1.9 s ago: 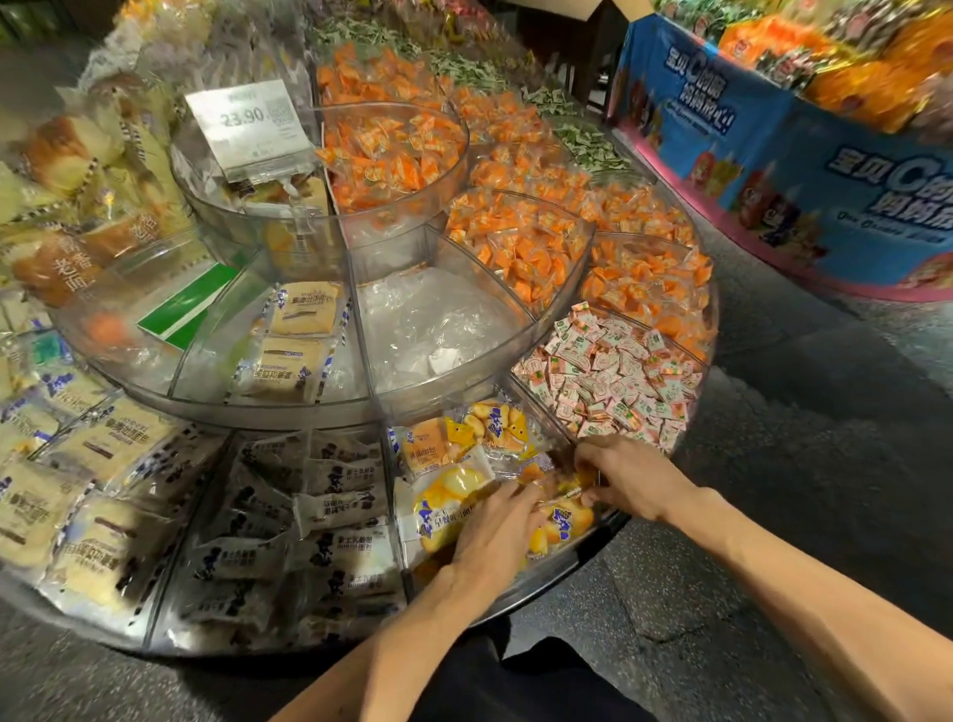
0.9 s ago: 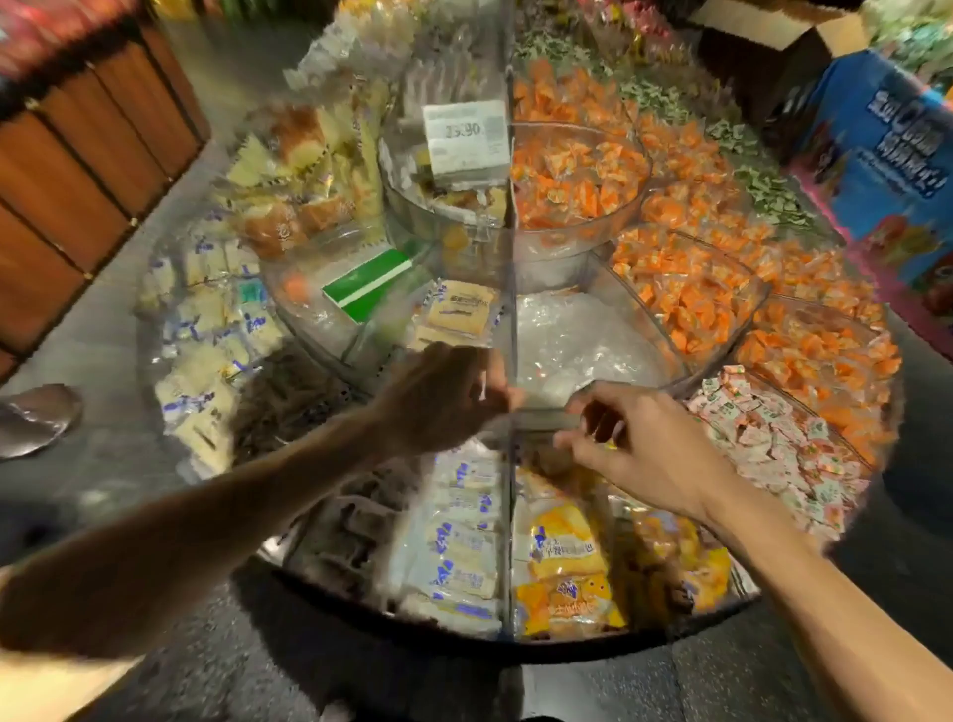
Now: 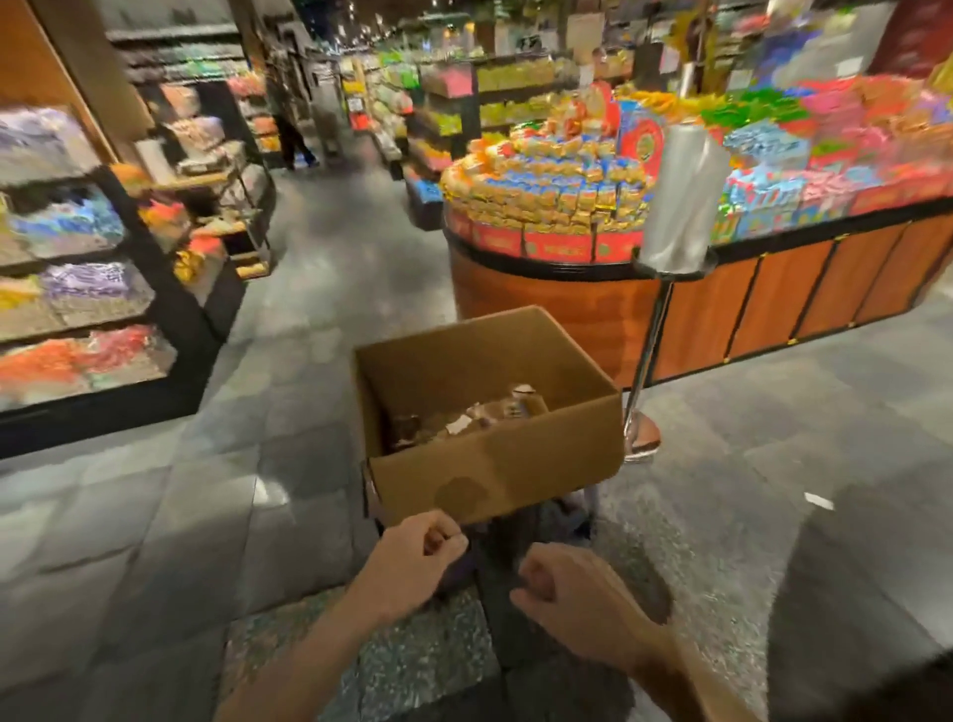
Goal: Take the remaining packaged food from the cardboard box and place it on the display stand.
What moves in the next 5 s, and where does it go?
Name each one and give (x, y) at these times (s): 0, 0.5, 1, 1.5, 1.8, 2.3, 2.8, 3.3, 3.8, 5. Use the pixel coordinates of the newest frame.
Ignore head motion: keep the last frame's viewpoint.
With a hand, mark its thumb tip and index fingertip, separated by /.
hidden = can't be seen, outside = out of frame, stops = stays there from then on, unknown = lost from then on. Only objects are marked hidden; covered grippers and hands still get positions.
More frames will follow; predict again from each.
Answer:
large yellow snack packet: hidden hidden (422, 458) (425, 480) (425, 474) (425, 467) (423, 443) (471, 335) (765, 294) hidden
beige bread packet with blue-checked edges: hidden hidden (441, 439) (442, 452) (461, 433) (488, 432) (476, 417) (528, 343) (801, 367) hidden
left hand: (466, 537)/(460, 547) (437, 423)/(436, 429) (433, 459)/(404, 449) (433, 479)/(408, 462) (431, 478)/(415, 456) (429, 465)/(423, 461) (428, 439)/(422, 433) (473, 333)/(470, 329) (741, 276)/(760, 299) unknown
right hand: (511, 593)/(531, 588) (472, 422)/(475, 424) (471, 428)/(477, 426) (449, 458)/(452, 444) (470, 442)/(478, 443) (488, 439)/(506, 442) (476, 430)/(484, 431) (525, 357)/(537, 354) (809, 381)/(804, 379) unknown

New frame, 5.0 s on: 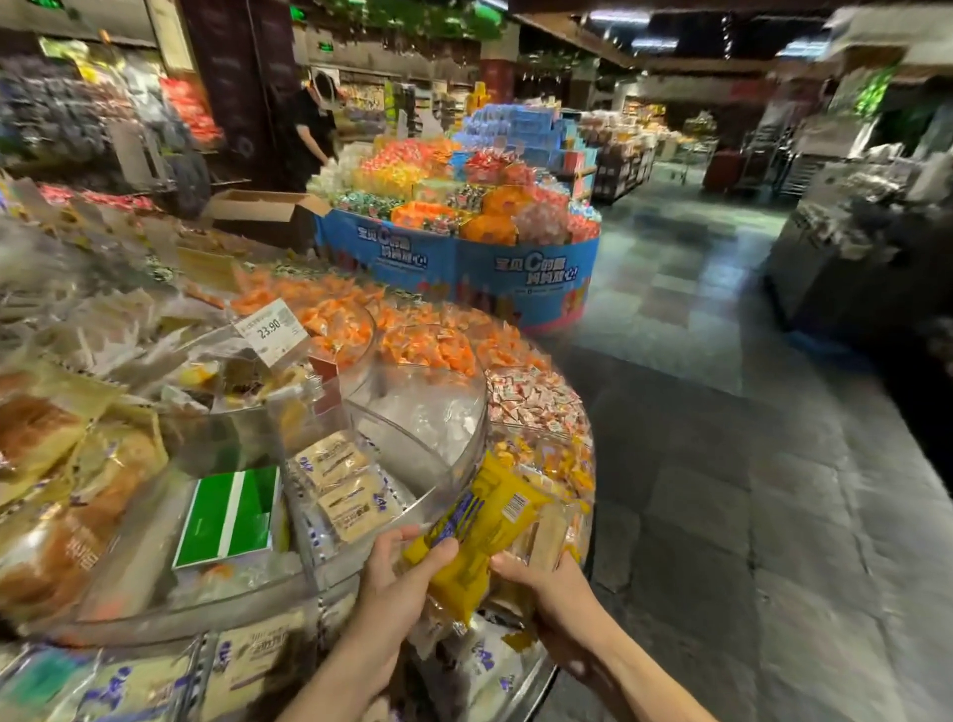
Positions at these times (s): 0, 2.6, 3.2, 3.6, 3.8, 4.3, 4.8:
large yellow snack packet: (479, 533) (541, 430) (542, 439) (542, 427) stops
beige bread packet with blue-checked edges: (539, 548) (555, 380) (566, 389) (563, 389) (553, 394) (507, 473) (350, 479)
beige bread packet with blue-checked edges: hidden (535, 355) (541, 363) (539, 361) (522, 364) (467, 424) (464, 426)
left hand: (461, 543)/(429, 525) (538, 435)/(501, 452) (538, 465)/(511, 478) (528, 441)/(515, 436) (522, 399)/(503, 400) (479, 463)/(456, 453) (332, 483)/(306, 497)
right hand: (478, 568)/(491, 546) (544, 363)/(537, 371) (551, 373)/(541, 378) (545, 374)/(537, 379) (528, 379)/(520, 385) (484, 443)/(459, 444) (455, 425)/(447, 431)

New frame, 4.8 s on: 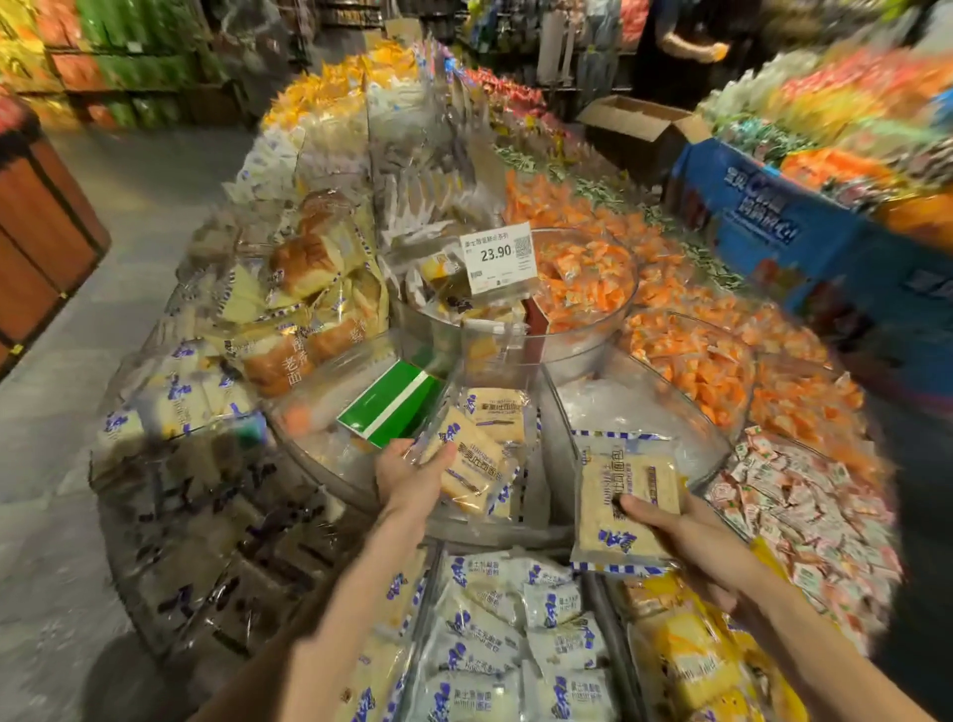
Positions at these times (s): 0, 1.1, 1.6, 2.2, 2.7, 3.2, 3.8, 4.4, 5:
beige bread packet with blue-checked edges: (466, 459) (480, 488) (471, 485) (471, 485) (471, 485) (471, 485) (471, 485) (471, 485) hidden
beige bread packet with blue-checked edges: (627, 503) (602, 496) (570, 490) (524, 469) (532, 484) (535, 484) (538, 485) (538, 485) hidden
small orange-yellow snack packet: hidden hidden hidden (634, 483) (624, 491) (599, 456) (654, 559) (647, 572) hidden
left hand: (456, 446)/(428, 442) (472, 490)/(488, 456) (554, 461)/(526, 410) (525, 459)/(510, 442) (545, 495)/(524, 481) (598, 391)/(581, 424) (646, 568)/(622, 539) (616, 560)/(586, 552) outside
right hand: (614, 494)/(613, 484) (595, 493)/(593, 484) (561, 499)/(572, 474) (637, 450)/(636, 456) (645, 436)/(617, 454) (583, 476)/(583, 447) (679, 553)/(683, 528) (676, 554)/(671, 522) outside

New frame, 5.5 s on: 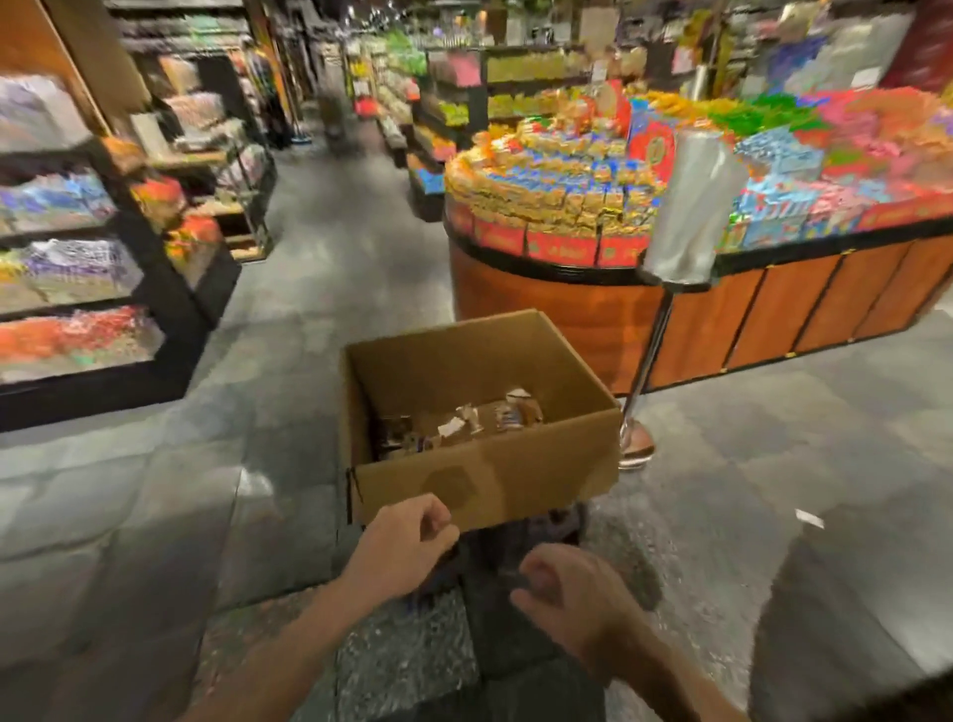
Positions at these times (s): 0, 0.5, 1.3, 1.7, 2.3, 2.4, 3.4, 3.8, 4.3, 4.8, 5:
blue-striped sandwich packet: hidden hidden hidden hidden (437, 462) (440, 451) (582, 278) (877, 362) outside hidden hidden
black snack packet: hidden hidden hidden hidden hidden (473, 458) (662, 335) outside outside hidden hidden
clear packet of orange cake: hidden hidden (477, 484) (477, 471) (477, 454) (480, 438) (689, 300) outside hidden hidden hidden
beige bread packet with blue-checked edges: hidden hidden hidden hidden hidden hidden (595, 319) (873, 444) outside hidden hidden
small orange-yellow snack packet: hidden hidden (453, 487) (445, 485) (434, 450) (435, 437) hidden hidden hidden hidden hidden
left hand: (457, 528)/(448, 529) (446, 427)/(447, 425) (441, 507)/(452, 476) (446, 507)/(437, 481) (441, 464)/(429, 464) (441, 453)/(430, 450) (587, 276)/(600, 295) (877, 374)/(904, 395) outside unknown
right hand: (508, 594)/(522, 579) (487, 414)/(490, 421) (496, 488)/(476, 474) (489, 479)/(489, 473) (489, 461)/(488, 460) (491, 449)/(489, 447) (682, 341)/(677, 341) outside unknown

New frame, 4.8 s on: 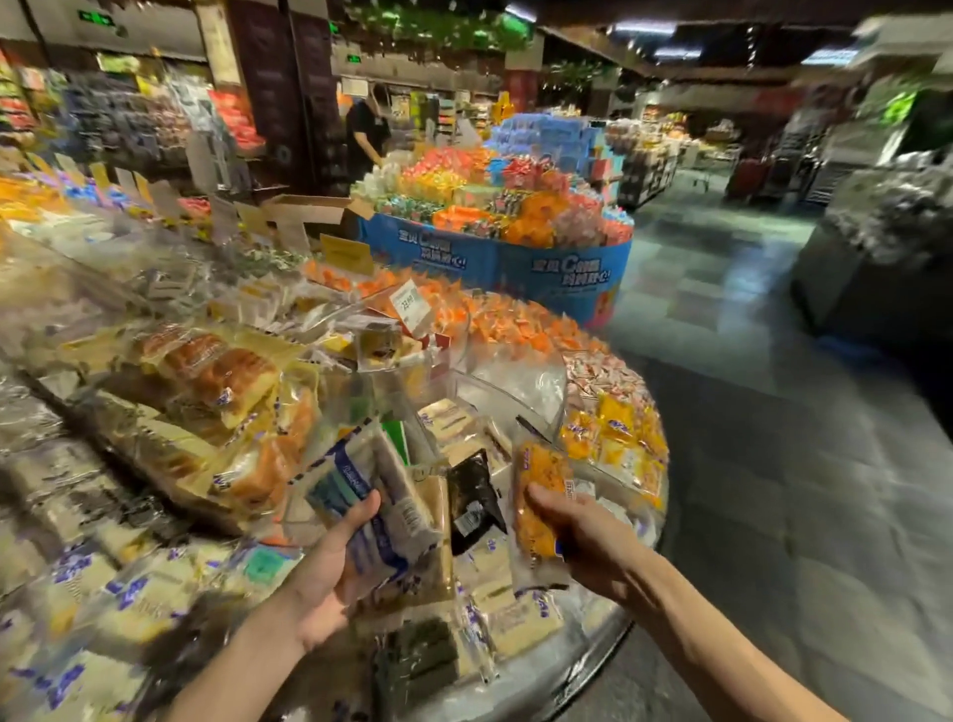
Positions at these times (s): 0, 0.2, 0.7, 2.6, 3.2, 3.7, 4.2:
blue-striped sandwich packet: (368, 500) (424, 473) (552, 464) (542, 397) (537, 368) (516, 380) (509, 405)
black snack packet: (474, 500) (515, 480) (623, 461) (568, 358) (558, 343) (571, 336) (533, 368)
clear packet of orange cake: (539, 502) (588, 479) (677, 496) (484, 374) (491, 370) stops
beige bread packet with blue-checked edges: (421, 566) (468, 526) (592, 498) (571, 397) (571, 373) (544, 379) (546, 408)
left hand: (395, 513)/(406, 504) (440, 472)/(447, 472) (578, 451)/(560, 467) (565, 373)/(534, 406) (542, 366)/(548, 368) (517, 381)/(530, 373) (512, 406)/(520, 397)
right hand: (527, 498)/(511, 500) (584, 479)/(572, 480) (681, 493)/(666, 504) (488, 379)/(489, 379) (552, 340)/(531, 357) (567, 335)/(567, 332) (531, 393)/(511, 384)

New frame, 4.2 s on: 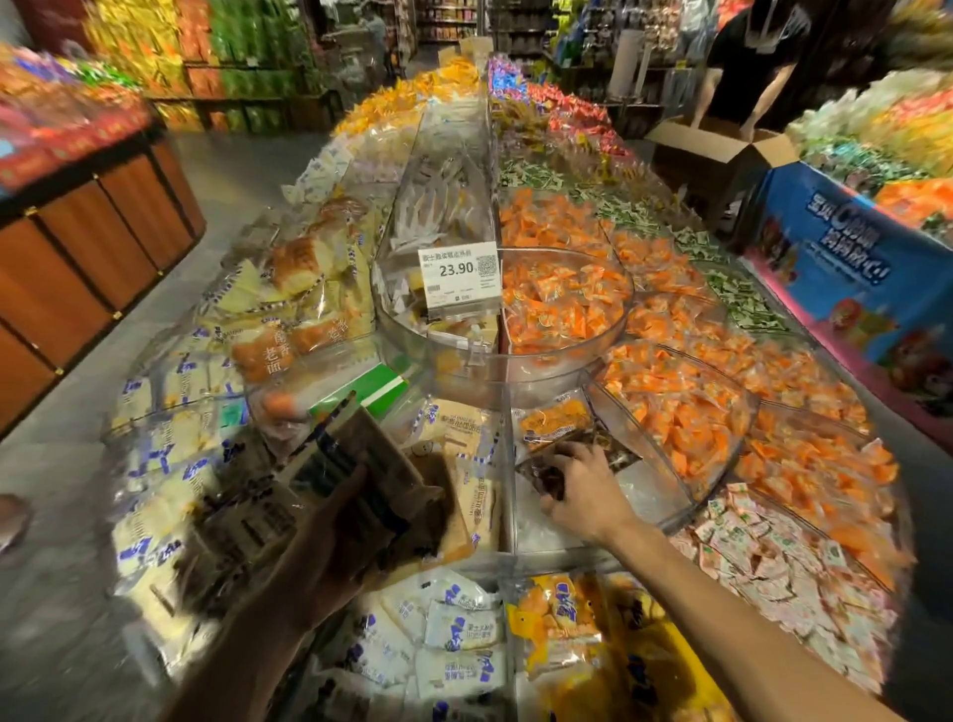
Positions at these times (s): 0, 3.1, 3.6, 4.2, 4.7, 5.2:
beige bread packet with blue-checked edges: (429, 521) (417, 540) (407, 491) (413, 486) stops
small orange-yellow snack packet: hidden (384, 468) (391, 507) (399, 555) (567, 504) (551, 502)
left hand: (363, 473)/(403, 473) (375, 448)/(390, 460) unknown
right hand: (541, 490)/(543, 456) (434, 515)/(429, 508) (428, 473)/(420, 461) (411, 532)/(421, 520) (579, 492)/(613, 477) (569, 488)/(589, 473)

